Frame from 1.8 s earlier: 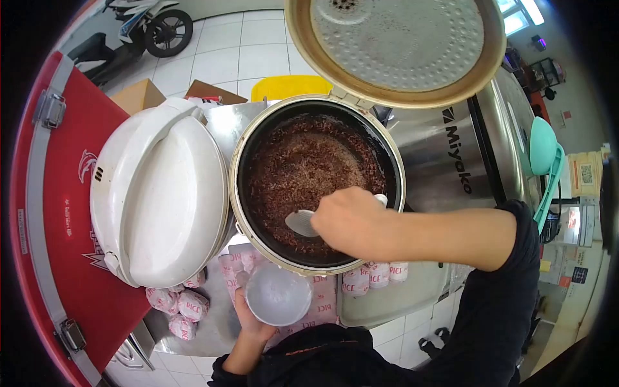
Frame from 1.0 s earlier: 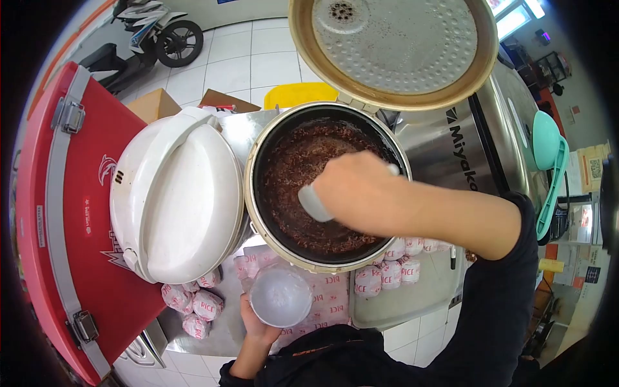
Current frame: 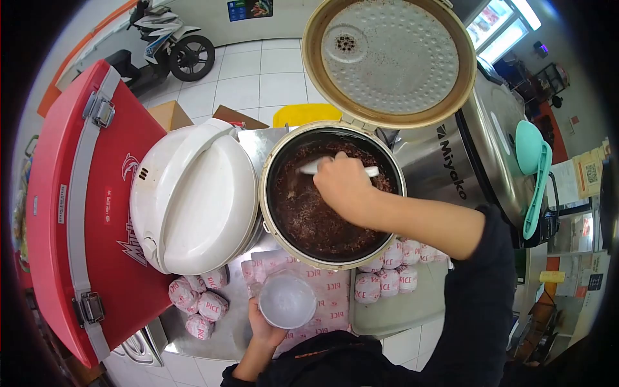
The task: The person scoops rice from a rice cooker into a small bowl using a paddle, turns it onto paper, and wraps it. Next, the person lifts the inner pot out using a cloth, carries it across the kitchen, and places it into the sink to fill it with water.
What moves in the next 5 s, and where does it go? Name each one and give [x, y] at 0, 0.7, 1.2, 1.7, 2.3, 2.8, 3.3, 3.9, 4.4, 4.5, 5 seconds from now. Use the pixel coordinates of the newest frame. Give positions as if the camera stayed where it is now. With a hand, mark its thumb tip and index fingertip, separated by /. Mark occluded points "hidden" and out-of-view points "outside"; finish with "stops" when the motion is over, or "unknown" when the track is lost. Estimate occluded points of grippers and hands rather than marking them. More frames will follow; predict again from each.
white rice paddle: [317, 167] [312, 193] [344, 177] [332, 208] [378, 172] [412, 179] [335, 181] [313, 213] [336, 187] [345, 182] [330, 221]
small translucent plastic bowl: [287, 301] [285, 305] [286, 303] [277, 290] [339, 205] [312, 216] [246, 282] [245, 295] [241, 293] [244, 292] [258, 294]
portion of red rice: hidden hidden hidden hidden [355, 171] [312, 221] [247, 283] [245, 296] [241, 294] [244, 293] [258, 294]
left hand: [259, 293]/[281, 277] [256, 299]/[280, 282] [253, 295]/[278, 280] [238, 286]/[266, 264] [341, 206]/[313, 184] [265, 213]/[297, 191] [200, 284]/[227, 255] [198, 295]/[223, 269] [193, 294]/[218, 268] [197, 292]/[220, 267] [211, 292]/[239, 269]
right hand: [332, 184]/[334, 179] [330, 202]/[333, 201] [358, 174]/[359, 171] [344, 211]/[340, 206] [395, 186]/[388, 170] [458, 183]/[436, 170] [350, 200]/[352, 201] [332, 226]/[334, 221] [358, 189]/[363, 187] [360, 185]/[364, 182] [345, 219]/[352, 213]

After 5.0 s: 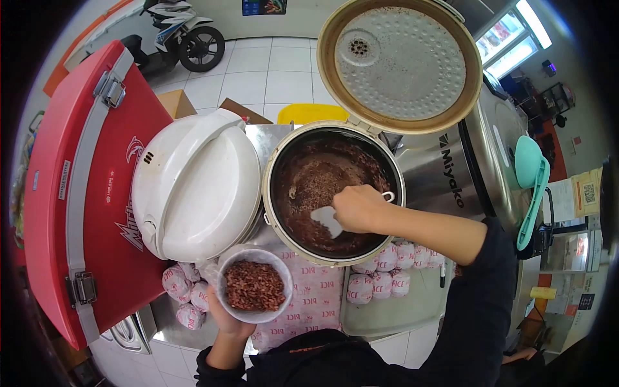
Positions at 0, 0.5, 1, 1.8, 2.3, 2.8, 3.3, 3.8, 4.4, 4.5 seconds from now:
white rice paddle: [330, 219] [331, 204] [369, 206] [356, 214] [316, 209] [325, 169] [310, 205] [317, 212] [322, 205] [330, 200]
small translucent plastic bowl: [254, 285] [266, 269] [335, 202] [230, 268] [234, 279] [233, 279] [242, 283] stops
portion of red rice: [254, 285] [267, 273] [252, 271] [230, 267] [234, 278] [233, 279] [242, 283] [236, 280] [242, 284] [239, 284]
left hand: [207, 281]/[237, 259] [218, 273]/[248, 248] [319, 188]/[342, 178] [185, 260]/[213, 232] [187, 274]/[217, 244] [185, 277]/[215, 248] [197, 279]/[228, 253] stops
right hand: [344, 218]/[351, 213] [333, 205]/[326, 198] [398, 251]/[390, 208] [370, 205]/[372, 204] [328, 206]/[323, 201] [341, 168]/[344, 164] [324, 206]/[322, 195] [335, 210]/[337, 206] [333, 202]/[323, 195] [343, 197]/[331, 189]

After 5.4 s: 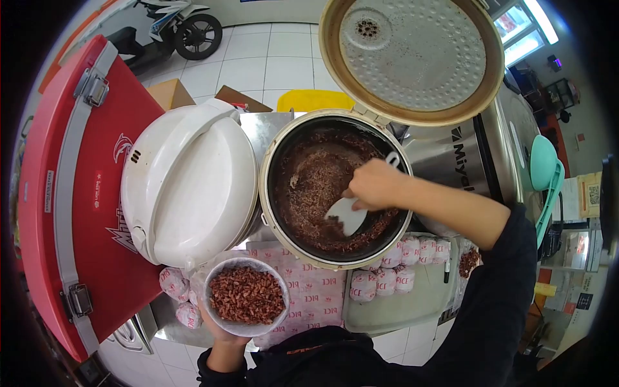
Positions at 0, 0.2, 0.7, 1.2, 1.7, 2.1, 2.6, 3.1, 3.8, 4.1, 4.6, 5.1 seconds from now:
white rice paddle: [349, 212] [324, 212] [324, 206] [366, 225] [362, 262] [375, 252] [393, 206] [343, 215] [352, 166] [379, 152] [345, 172] [344, 184]
small translucent plastic bowl: [246, 296] [247, 297] [250, 298] [319, 223] [338, 254] [311, 261] [263, 309] [274, 309] [289, 303] [294, 308] [284, 309] [280, 308]
portion of red rice: [246, 295] [247, 296] [250, 297] [333, 210] [315, 242] [301, 266] [263, 309] [274, 308] [289, 303] [294, 309] [284, 309] [280, 308]
left hand: [198, 289]/[232, 264] [197, 292]/[233, 267] [199, 293]/[232, 268] [290, 220]/[324, 189] [277, 242]/[321, 205] [255, 241]/[299, 215] [234, 298]/[263, 285] [248, 287]/[283, 278] [268, 278]/[295, 280] [267, 287]/[293, 288] [257, 289]/[284, 287] [253, 291]/[281, 286]
right hand: [359, 209]/[360, 199] [336, 214]/[345, 206] [330, 207]/[321, 195] [401, 270]/[382, 231] [376, 300]/[393, 272] [397, 288]/[424, 255] [364, 214]/[369, 211] [372, 215]/[376, 215] [380, 176]/[377, 174] [373, 189]/[371, 191] [352, 169]/[354, 167] [350, 176]/[354, 176]

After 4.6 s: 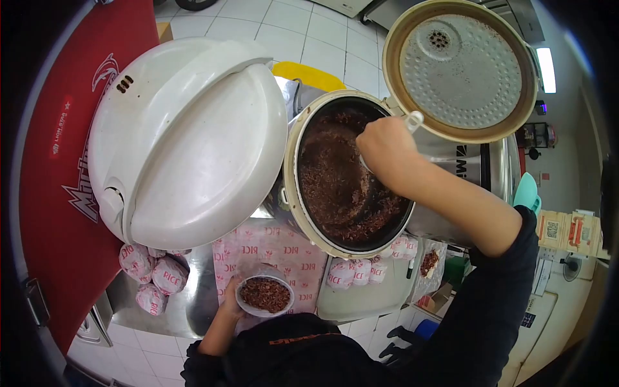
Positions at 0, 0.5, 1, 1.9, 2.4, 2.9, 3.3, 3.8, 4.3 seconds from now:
white rice paddle: [368, 161] [369, 172] [371, 201] [360, 186] [359, 195] [318, 194] [322, 162] [320, 182] [359, 169]
small translucent plastic bowl: [265, 295] [261, 295] [260, 294] [262, 292] [261, 291] [261, 290] [259, 290] [257, 291] [249, 286]
portion of red rice: [265, 295] [261, 295] [260, 294] [262, 292] [261, 291] [263, 290] [260, 290] [259, 291] [250, 286]
left hand: [236, 272]/[264, 271] [232, 274]/[261, 270] [233, 273]/[262, 266] [233, 269]/[264, 265] [233, 270]/[262, 263] [230, 267]/[263, 262] [227, 267]/[258, 261] [224, 267]/[258, 261] [214, 264]/[247, 256]
right hand: [377, 160]/[378, 157] [377, 166]/[380, 167] [388, 181]/[394, 186] [382, 185]/[381, 187] [380, 188]/[380, 189] [340, 191]/[333, 180] [341, 164]/[341, 155] [339, 181]/[335, 166] [377, 177]/[371, 159]

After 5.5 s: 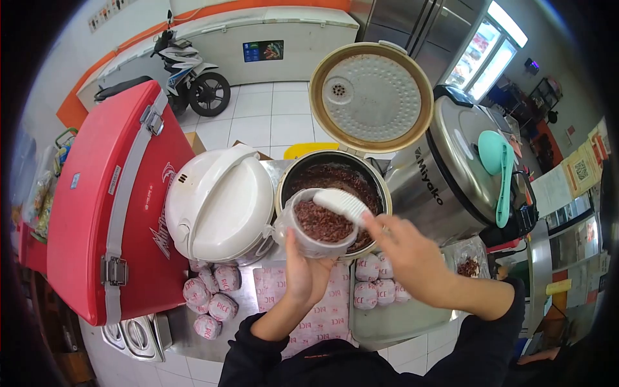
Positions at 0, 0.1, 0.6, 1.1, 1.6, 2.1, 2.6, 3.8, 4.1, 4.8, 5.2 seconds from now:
white rice paddle: [348, 207] [378, 199] [325, 255] [321, 280] [332, 262] [322, 256] stops
small translucent plastic bowl: [320, 223] [318, 226] [312, 234] [296, 260] [311, 313] [302, 305] [339, 266] [310, 196] [318, 188] [299, 317] [292, 317]
portion of red rice: [322, 222] [317, 229] [298, 266] [285, 287] [291, 305] [296, 318] [300, 327] stops
left hand: [286, 227]/[317, 209] [278, 231]/[311, 210] [263, 259]/[290, 229] [250, 274]/[283, 260] [310, 336]/[304, 316] [308, 341]/[279, 314] [287, 353]/[283, 345] [288, 347]/[277, 330] [288, 348]/[273, 316] [284, 350]/[263, 316] [285, 350]/[266, 312]
right hand: [391, 251]/[369, 218] [406, 235]/[395, 204] [336, 272]/[342, 279] [340, 286]/[351, 282] [340, 267]/[348, 260] [301, 334]/[315, 332] [359, 301]/[368, 312] [322, 230]/[320, 219] [317, 200]/[322, 198] [309, 337]/[317, 336] [282, 340]/[279, 324]

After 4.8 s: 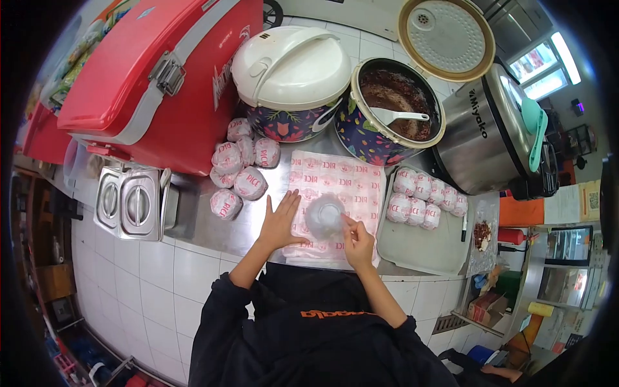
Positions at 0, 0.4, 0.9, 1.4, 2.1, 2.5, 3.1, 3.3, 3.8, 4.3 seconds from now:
small translucent plastic bowl: [326, 217] [317, 219] [332, 208] [418, 117] [377, 105] stops
pink printed wrapping paper sheet: [334, 207] [334, 207] [334, 207] [334, 208] [330, 207] [329, 205] [330, 204] [330, 222] [323, 225] [324, 223]
portion of red rice: [337, 215] [337, 215] [337, 215] [337, 215] [327, 224] [329, 215] [333, 216] hidden hidden hidden
left hand: [307, 244]/[298, 197] [309, 245]/[302, 193] [309, 243]/[304, 207] [311, 238]/[307, 235] [282, 237]/[283, 236] [285, 202]/[282, 202] [323, 240]/[330, 219] [327, 229]/[336, 202] [311, 241]/[317, 227] [308, 213]/[304, 206]
right hand: [346, 227]/[353, 228] [310, 230]/[313, 208] [328, 215]/[329, 204] [457, 123]/[452, 115] [356, 259]/[355, 259] [359, 236]/[363, 241] [345, 187]/[348, 179] [343, 220]/[343, 218] [335, 250]/[339, 233] [342, 236]/[351, 227]

